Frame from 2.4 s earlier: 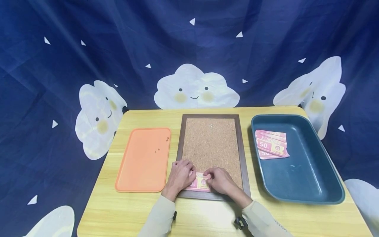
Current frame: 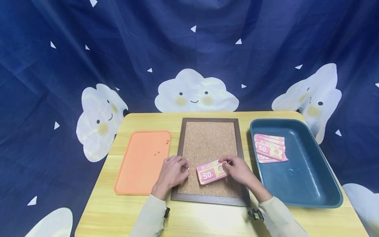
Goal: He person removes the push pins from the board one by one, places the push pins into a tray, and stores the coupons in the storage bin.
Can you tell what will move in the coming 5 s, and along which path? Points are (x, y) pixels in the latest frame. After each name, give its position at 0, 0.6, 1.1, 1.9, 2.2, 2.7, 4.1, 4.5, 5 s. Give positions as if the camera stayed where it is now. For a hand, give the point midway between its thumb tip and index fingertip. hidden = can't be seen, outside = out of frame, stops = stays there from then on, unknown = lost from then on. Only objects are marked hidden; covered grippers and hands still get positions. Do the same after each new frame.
pink 50 coupon: (212, 172) (220, 166) (228, 162) (236, 159) (241, 156) (246, 151) (258, 143) (260, 143) (263, 141)
small push pin: (188, 169) (183, 165) (179, 163) (173, 160) (170, 160) (164, 160) hidden hidden hidden
left hand: (186, 170) (181, 166) (178, 164) (172, 161) (169, 160) (163, 161) (157, 153) stops
right hand: (221, 164) (229, 159) (237, 155) (246, 153) (251, 150) (256, 147) (269, 140) (271, 141) (274, 140)

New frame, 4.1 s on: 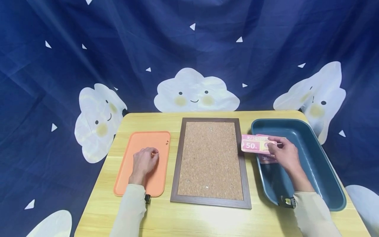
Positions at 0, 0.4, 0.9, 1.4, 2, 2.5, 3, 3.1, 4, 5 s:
pink 50 coupon: (259, 144) (261, 144) (264, 142) (268, 141) (269, 140) (272, 144) (273, 149) stops
left hand: (156, 154) (155, 152) (155, 151) (155, 151) (155, 151) (155, 151) (156, 152) (156, 153) (156, 152) (157, 144)
right hand: (270, 141) (272, 142) (276, 141) (280, 140) (281, 140) (282, 143) (283, 147) (283, 148) (280, 153) (276, 141)

